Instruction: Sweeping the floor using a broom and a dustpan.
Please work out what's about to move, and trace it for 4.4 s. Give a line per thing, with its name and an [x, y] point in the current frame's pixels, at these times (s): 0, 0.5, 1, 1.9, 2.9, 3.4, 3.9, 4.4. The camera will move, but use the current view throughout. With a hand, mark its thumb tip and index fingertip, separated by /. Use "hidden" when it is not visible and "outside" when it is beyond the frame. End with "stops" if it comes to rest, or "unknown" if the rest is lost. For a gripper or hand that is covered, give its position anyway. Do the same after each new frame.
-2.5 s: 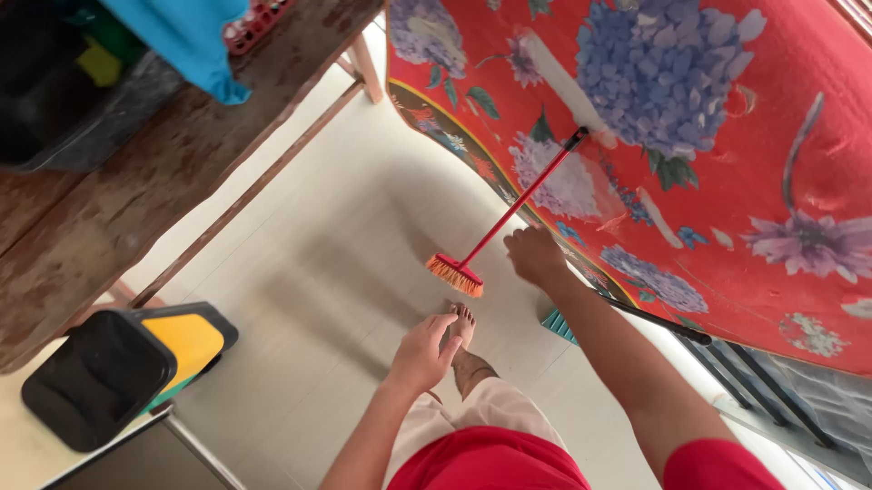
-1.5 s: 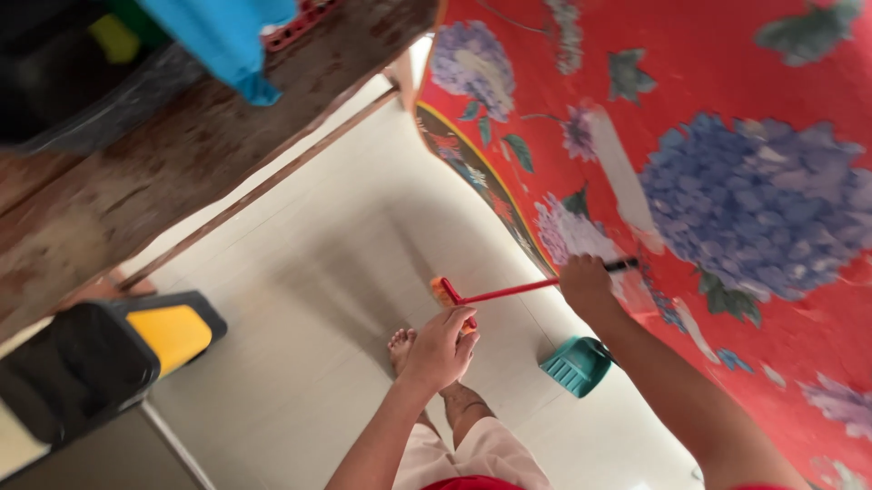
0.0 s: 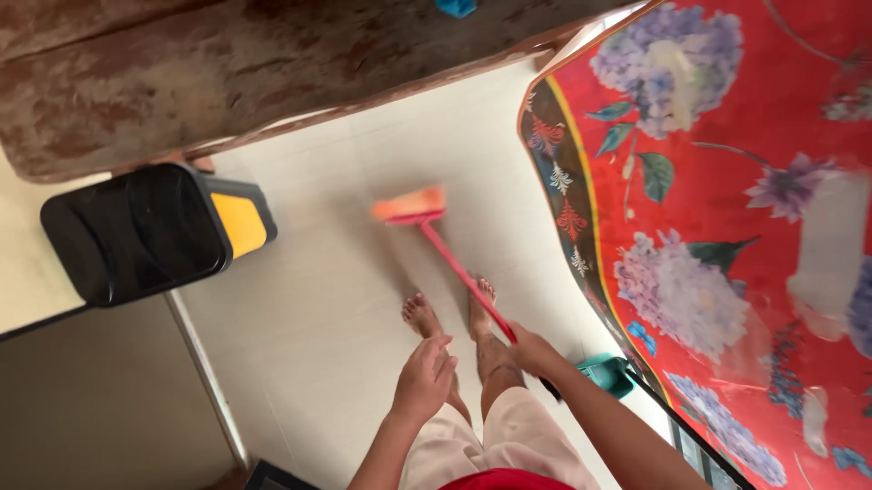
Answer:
red broom with orange bristles: [461, 272] [604, 184] [481, 260] [374, 201] [401, 236] [464, 229] [511, 336] [540, 294]
left hand: [454, 359]/[450, 338] [493, 342]/[488, 322] [478, 356]/[471, 335] [398, 383]/[392, 362] [390, 358]/[383, 337] [446, 365]/[448, 342] [476, 393]/[480, 372] [489, 427]/[497, 408]
right hand: [512, 346]/[505, 323] [610, 253]/[618, 234] [514, 342]/[507, 316] [431, 263]/[426, 242] [453, 296]/[451, 270] [498, 308]/[499, 280] [528, 432]/[532, 397] [526, 370]/[540, 343]

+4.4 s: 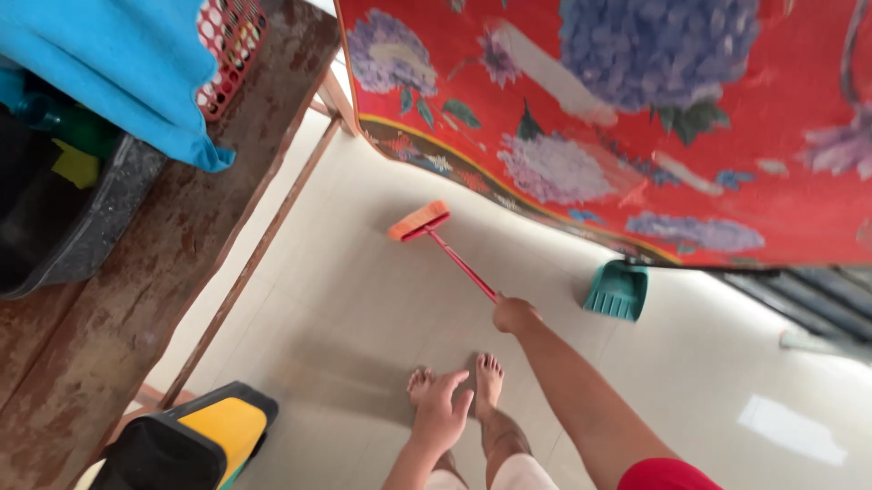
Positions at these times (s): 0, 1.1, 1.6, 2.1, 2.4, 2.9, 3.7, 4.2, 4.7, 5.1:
red broom with orange bristles: [461, 263] [540, 376] [566, 386] [705, 458] [772, 421] [731, 341] [746, 365] [608, 447] [746, 471] [804, 427]
teal dustpan with long black handle: [617, 290] [617, 290] [617, 290] [617, 290] [617, 290] [613, 303] [553, 321] [580, 317] [629, 343] [665, 347]
left hand: [469, 393]/[464, 374] [504, 428]/[506, 408] [565, 424]/[565, 406] [671, 356]/[668, 346] [731, 288]/[738, 256] [693, 300]/[705, 285] [657, 322]/[656, 314] [686, 334]/[687, 323] [768, 368]/[772, 357] [820, 375]/[823, 367]
right hand: [506, 323]/[501, 294] [565, 462]/[562, 442] [581, 475]/[584, 449] outside [743, 480]/[730, 474] [702, 391]/[703, 385] [689, 396]/[673, 391] [557, 468]/[555, 474] [674, 478]/[659, 464] [750, 438]/[745, 438]

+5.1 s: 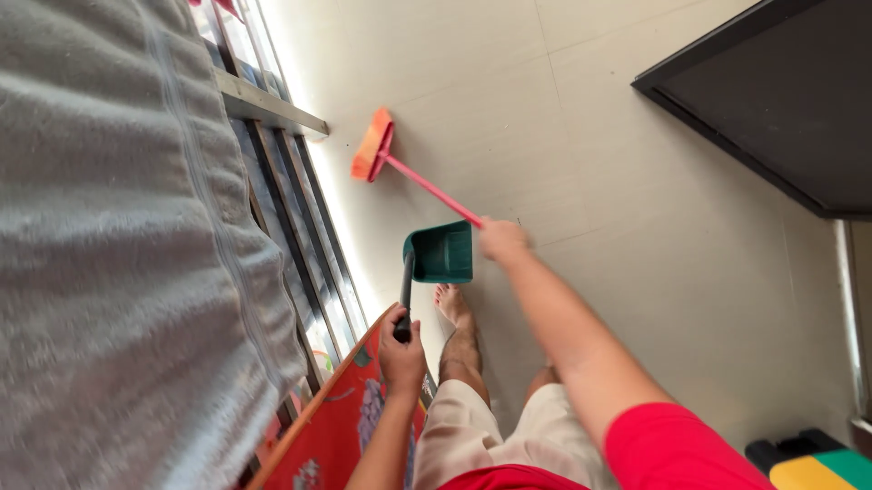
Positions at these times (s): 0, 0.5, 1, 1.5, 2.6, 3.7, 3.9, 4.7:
red broom with orange bristles: [429, 186] [561, 221] [484, 145] [578, 120] [608, 174] [696, 260] [693, 230] outside
teal dustpan with long black handle: [437, 253] [425, 231] [438, 204] [470, 169] [468, 136] [595, 216] [603, 218] [598, 191]
left hand: [417, 322]/[403, 311] [394, 259]/[383, 253] [408, 227]/[397, 221] [463, 157]/[450, 148] [447, 85]/[441, 71] [633, 214]/[634, 197] [656, 227]/[659, 212] [551, 40]/[549, 32]
right hand: [490, 237]/[486, 221] [617, 312]/[619, 296] [537, 202]/[535, 189] [606, 218]/[615, 205] [619, 267]/[620, 260] [663, 357]/[646, 359] [679, 341]/[663, 340] [686, 105]/[677, 111]

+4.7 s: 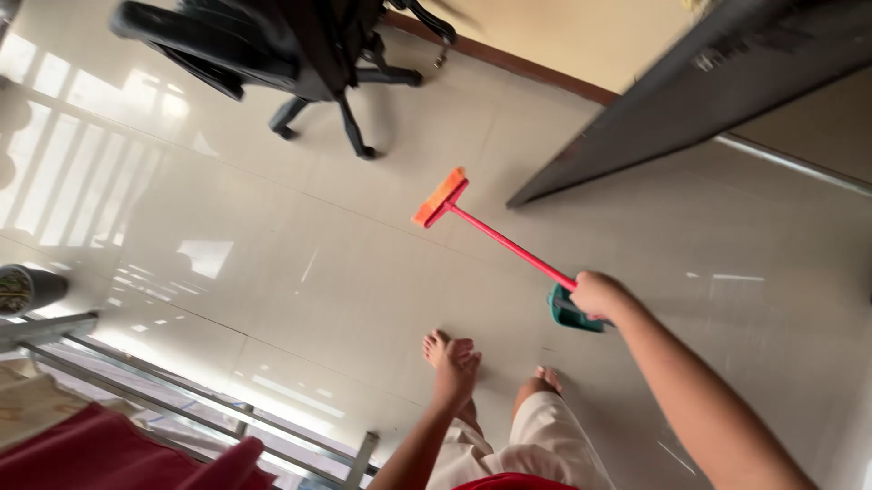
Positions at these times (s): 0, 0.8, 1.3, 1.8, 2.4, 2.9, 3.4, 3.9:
red broom with orange bristles: [507, 242] [455, 112] [469, 147] [421, 182] [564, 121] [532, 110] [627, 95] [541, 119]
left hand: [479, 353]/[471, 342] [391, 219]/[388, 214] [400, 188]/[401, 181] [377, 175]/[379, 171] [411, 135]/[412, 134] [450, 120]/[451, 119] [500, 95]/[501, 93] [506, 89]/[507, 88]
right hand: [582, 297]/[578, 295] [468, 168]/[476, 150] [462, 215]/[475, 208] [404, 243]/[420, 231] [526, 157]/[524, 154] [489, 151]/[489, 152] [589, 130]/[593, 134] [500, 154]/[505, 158]

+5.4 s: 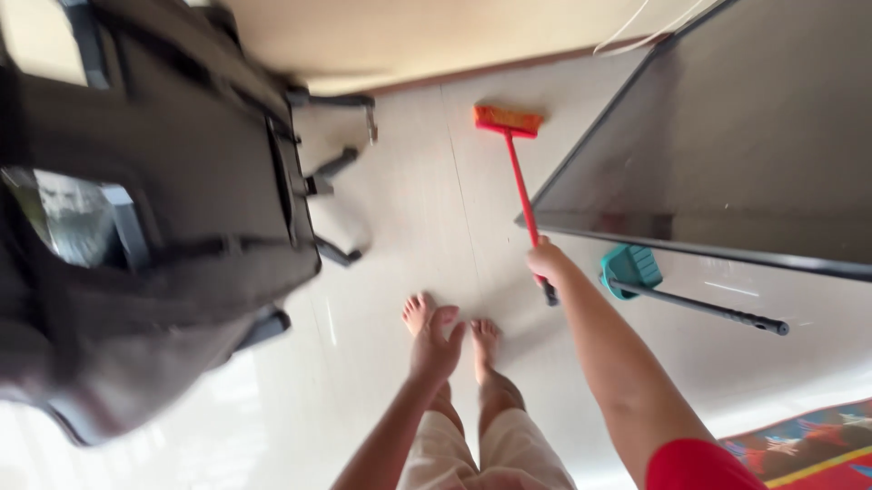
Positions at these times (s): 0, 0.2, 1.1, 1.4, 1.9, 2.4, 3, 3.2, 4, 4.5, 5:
red broom with orange bristles: [522, 191] [487, 274] [469, 357] [435, 312] [353, 395] [463, 421] [464, 293] [473, 394] [524, 389] outside [553, 380]
left hand: [462, 324]/[453, 312] [471, 350]/[461, 336] [461, 442]/[449, 429] [445, 482]/[433, 470] outside outside [475, 452]/[462, 441] [506, 441]/[492, 431] [517, 458]/[503, 446] outside outside
right hand: [531, 263]/[534, 259] [503, 348]/[518, 326] [534, 408]/[530, 393] [492, 364]/[492, 350] [429, 428]/[430, 412] [549, 464]/[542, 437] [516, 344]/[523, 322] [567, 430]/[557, 404] [608, 435]/[602, 418] [396, 471]/[393, 454] [653, 400]/[639, 374]

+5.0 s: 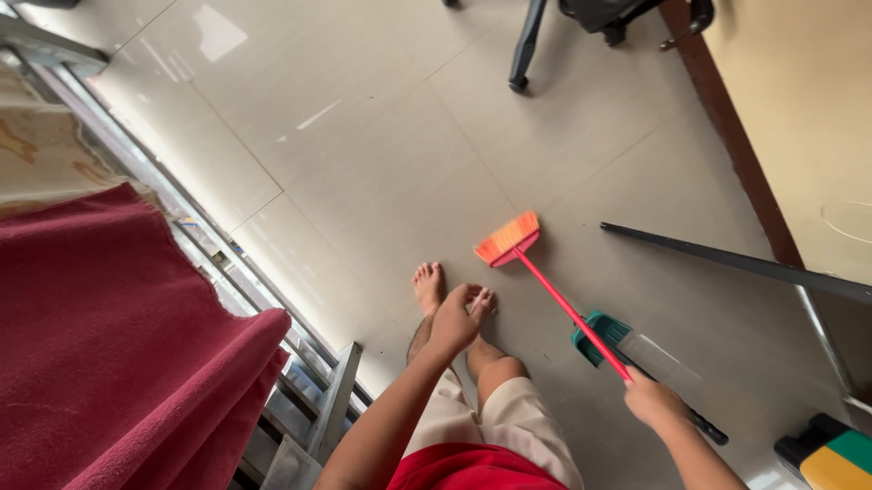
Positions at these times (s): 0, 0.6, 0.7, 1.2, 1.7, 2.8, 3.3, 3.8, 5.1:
red broom with orange bristles: [565, 305] [486, 169] [517, 198] [550, 273] [349, 252] [418, 105] [356, 48] [375, 36] [430, 96]
black office chair: [606, 14] [606, 14] [606, 14] [606, 14] [606, 14] [606, 14] outside outside [784, 123]
left hand: [487, 300]/[480, 290] [509, 307]/[496, 297] [509, 312]/[495, 301] [526, 325]/[519, 311] [358, 302]/[353, 291] [442, 157]/[442, 164] [363, 58]/[373, 78] [376, 56]/[386, 77] [430, 116]/[428, 131]
right hand: [631, 380]/[630, 362] [533, 231]/[525, 221] [562, 265]/[558, 255] [623, 350]/[614, 328] [424, 286]/[416, 274] [439, 181]/[441, 184] outside outside [679, 119]/[723, 106]

